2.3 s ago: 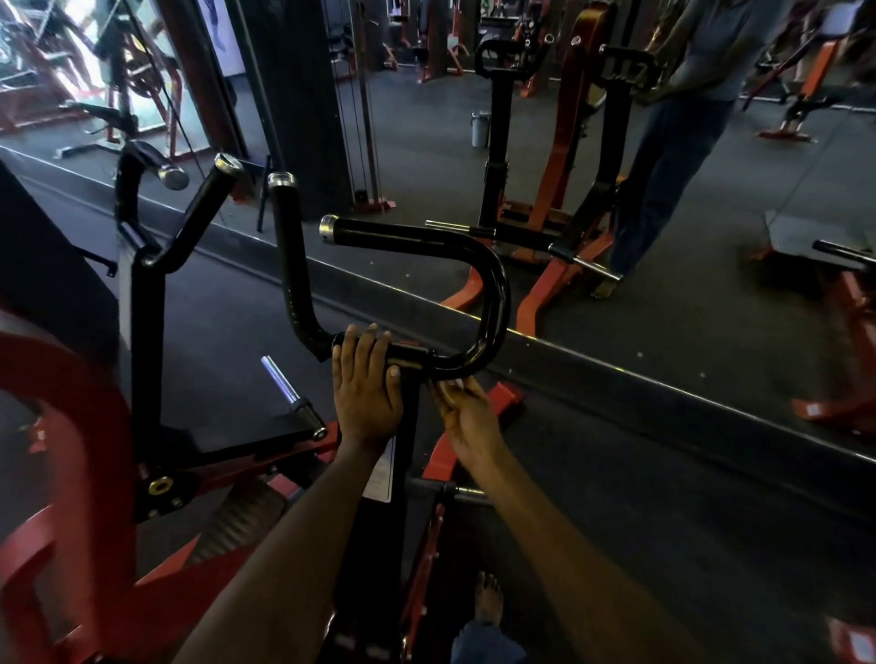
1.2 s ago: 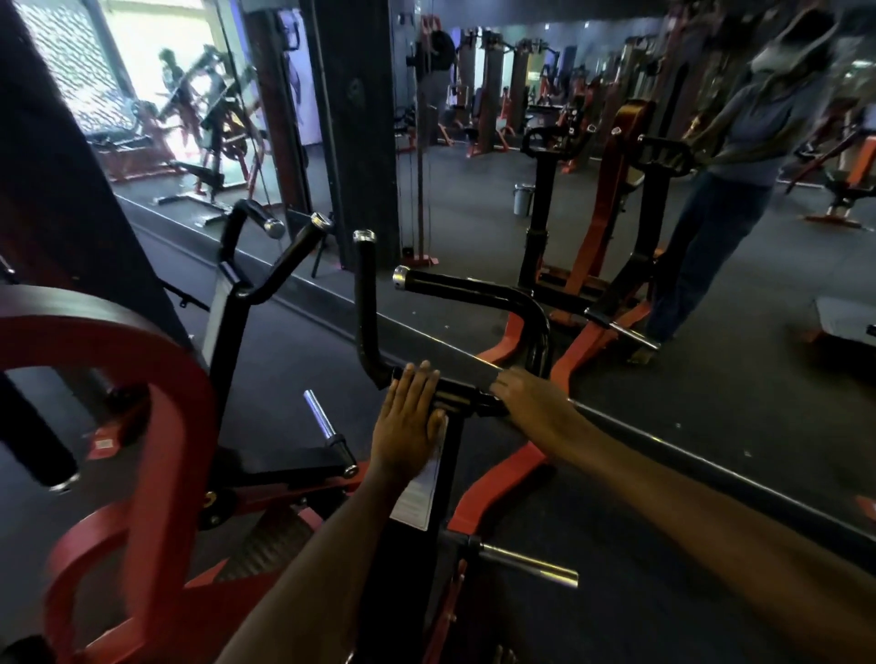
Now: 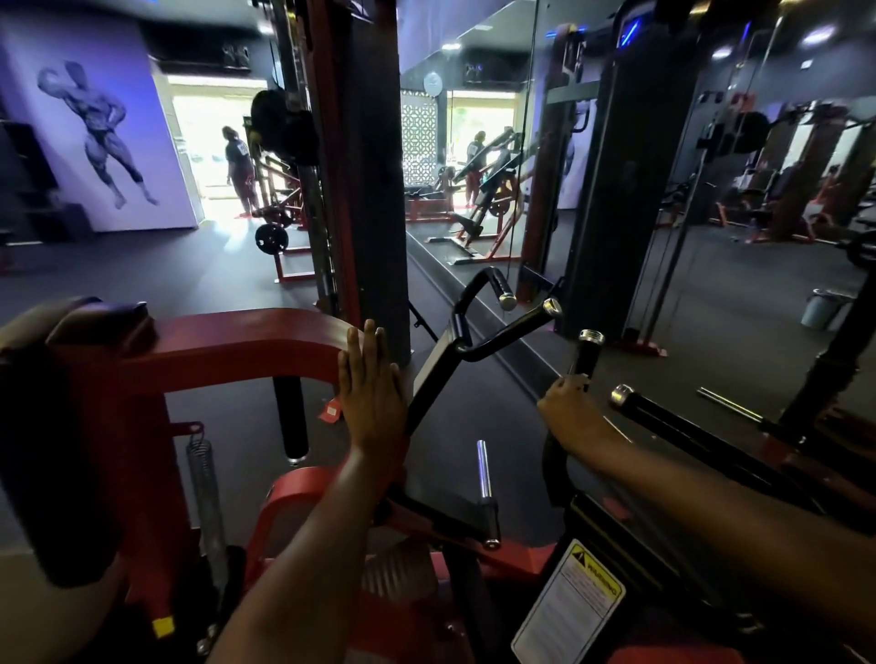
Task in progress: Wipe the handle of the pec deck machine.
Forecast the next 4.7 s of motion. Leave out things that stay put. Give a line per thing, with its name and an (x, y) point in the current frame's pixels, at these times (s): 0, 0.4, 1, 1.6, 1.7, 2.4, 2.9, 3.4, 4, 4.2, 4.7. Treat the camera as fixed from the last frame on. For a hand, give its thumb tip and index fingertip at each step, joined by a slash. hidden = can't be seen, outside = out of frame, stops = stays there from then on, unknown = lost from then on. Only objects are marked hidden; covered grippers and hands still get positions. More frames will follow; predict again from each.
left hand: (386, 362)/(370, 330) (385, 367)/(369, 332) (385, 363)/(357, 329) stops
right hand: (574, 401)/(575, 396) (557, 424)/(552, 424) (573, 373)/(571, 371) (562, 369)/(560, 362) (549, 394)/(545, 388) (590, 365)/(589, 371) (583, 368)/(596, 360) (583, 398)/(576, 394) (573, 354)/(569, 347) (550, 409)/(544, 409) (539, 428)/(539, 426)

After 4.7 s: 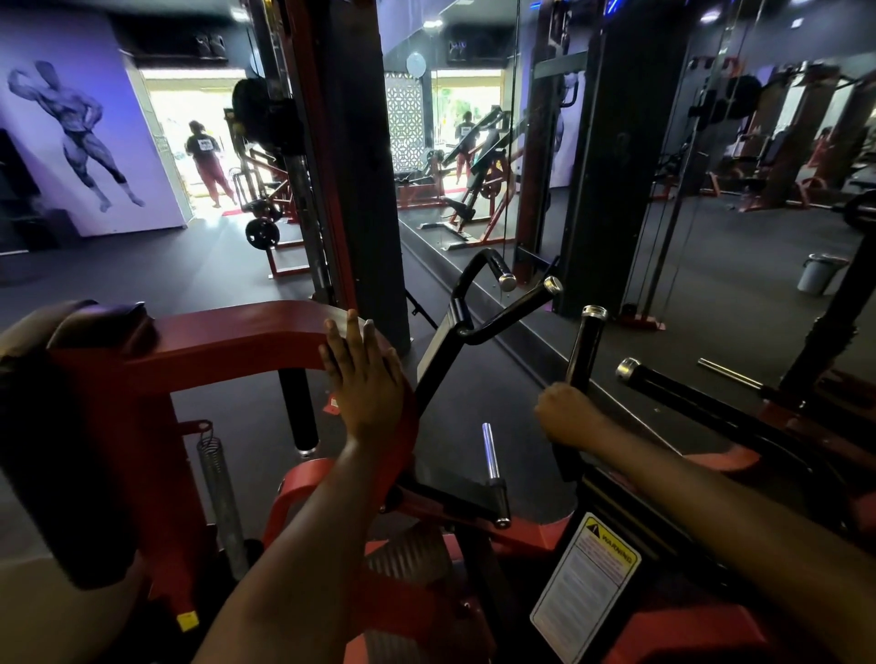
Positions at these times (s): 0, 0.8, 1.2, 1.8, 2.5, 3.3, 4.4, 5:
right hand: (546, 405)/(546, 404) (577, 440)/(555, 419) (580, 438)/(574, 436) (580, 342)/(578, 339) (556, 484)/(561, 492) (586, 419)/(577, 411) (575, 357)/(561, 332) (554, 436)/(539, 439)

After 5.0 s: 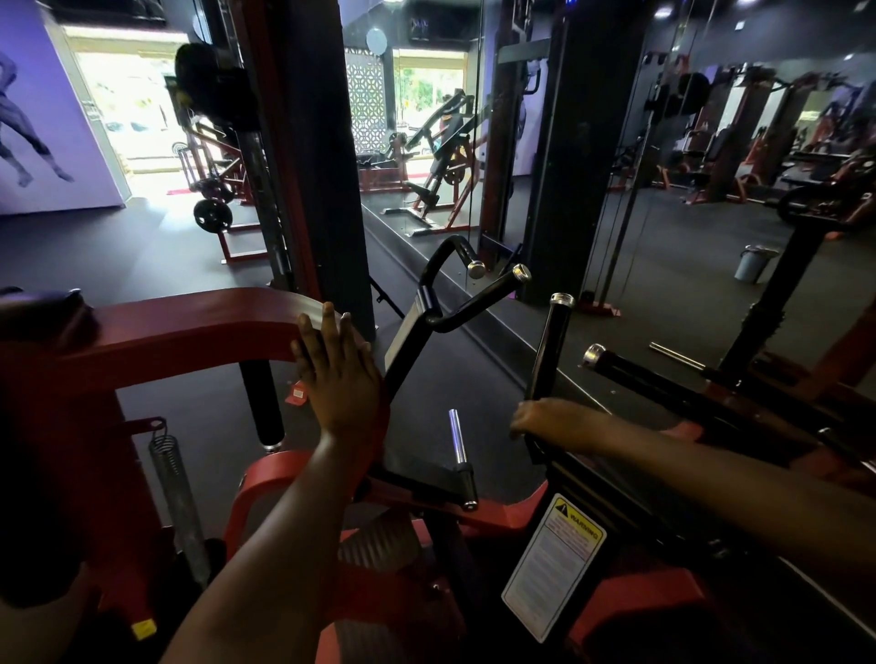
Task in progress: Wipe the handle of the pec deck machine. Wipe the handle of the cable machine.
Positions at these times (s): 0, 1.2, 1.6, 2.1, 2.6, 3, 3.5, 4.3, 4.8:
crumpled white wipe: hidden (470, 383) (407, 438) outside hidden hidden hidden hidden hidden
left hand: (357, 342)/(336, 313) (369, 355)/(351, 325) (321, 460)/(301, 436) outside unknown
right hand: (524, 422)/(510, 425) (475, 378)/(482, 375) (408, 428)/(420, 425) outside unknown

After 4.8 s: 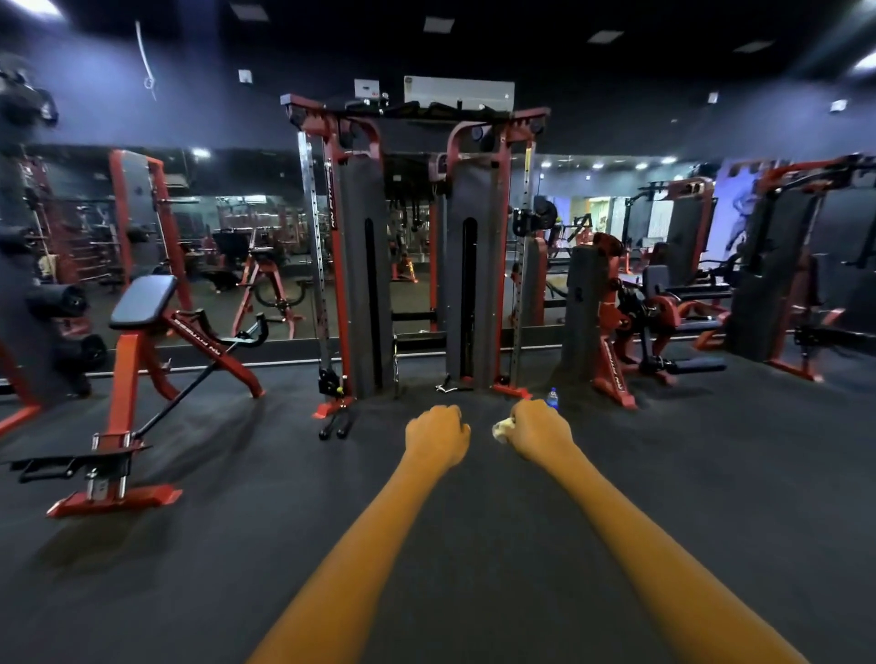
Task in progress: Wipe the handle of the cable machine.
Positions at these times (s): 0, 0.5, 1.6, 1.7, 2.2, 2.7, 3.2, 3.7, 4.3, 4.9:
crumpled white wipe: (502, 429) (494, 334) (494, 277) (493, 274) (495, 266) (504, 249) (514, 226) (515, 211) (517, 213) (514, 225)
left hand: (466, 422)/(455, 421) (469, 332)/(464, 337) (479, 273)/(477, 274) (478, 271)/(476, 272) (480, 265)/(479, 267) (489, 251)/(488, 251) (503, 233)/(504, 228) (517, 213)/(521, 208) stops
right hand: (508, 433)/(517, 435) (497, 332)/(502, 332) (495, 276)/(497, 277) (495, 273)/(496, 274) (498, 266)/(499, 267) (506, 249)/(506, 250) (514, 225)/(514, 224) (515, 214)/(515, 209) (517, 225)/(515, 217) (512, 229)/(513, 229)

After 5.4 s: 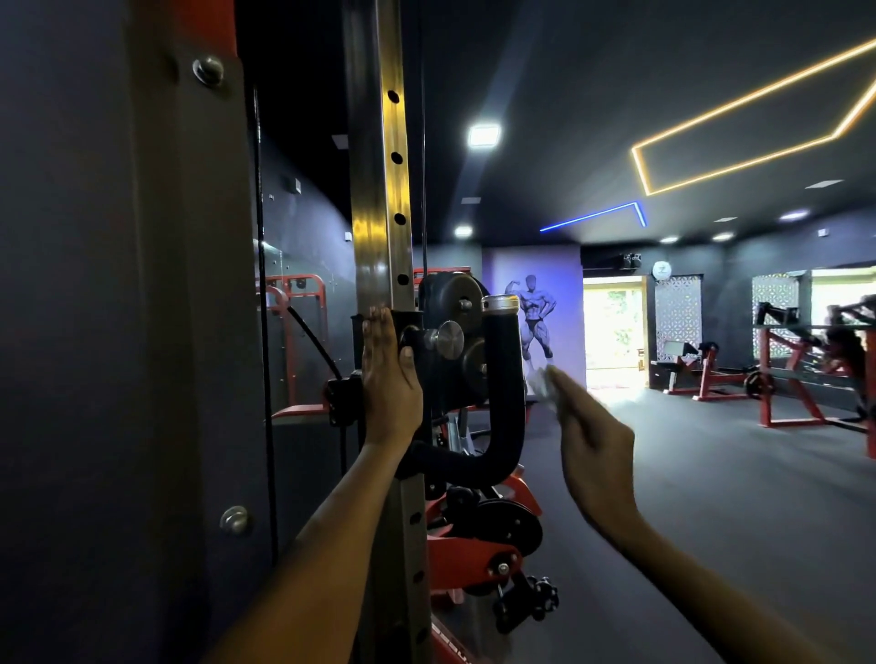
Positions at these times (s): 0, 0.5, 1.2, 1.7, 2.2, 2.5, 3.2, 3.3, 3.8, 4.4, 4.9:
crumpled white wipe: (541, 385) (522, 365) (493, 335) (479, 379) (496, 441) (540, 316) (529, 429) (533, 388) (557, 400) (470, 411) hidden
left hand: (405, 346)/(380, 312) (405, 348)/(379, 314) (403, 348)/(379, 314) (403, 353)/(379, 314) (407, 354)/(380, 316) (404, 265)/(395, 227) (407, 270)/(400, 222) (405, 271)/(399, 225) (400, 283)/(397, 240) (401, 301)/(384, 262) (403, 311)/(383, 273)
right hand: (562, 411)/(546, 370) (522, 383)/(488, 366) (518, 400)/(497, 338) (523, 419)/(475, 394) (552, 446)/(500, 423) (538, 334)/(519, 308) (521, 421)/(492, 408) (527, 375)/(497, 351) (566, 410)/(551, 376) (489, 454)/(470, 421) (428, 497)/(435, 494)

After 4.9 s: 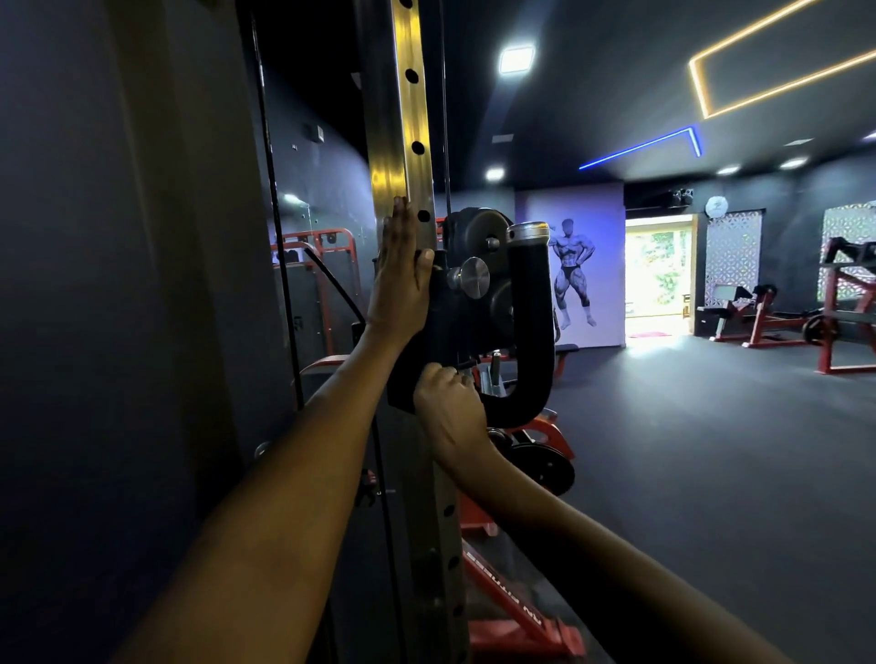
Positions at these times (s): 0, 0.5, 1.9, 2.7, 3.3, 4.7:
crumpled white wipe: hidden hidden hidden (478, 415) (508, 444) (541, 212)
right hand: (456, 438)/(463, 435) (452, 375)/(450, 380) (448, 392)/(428, 365) (500, 487)/(472, 450) (505, 438)/(496, 422) (559, 306)/(542, 221)

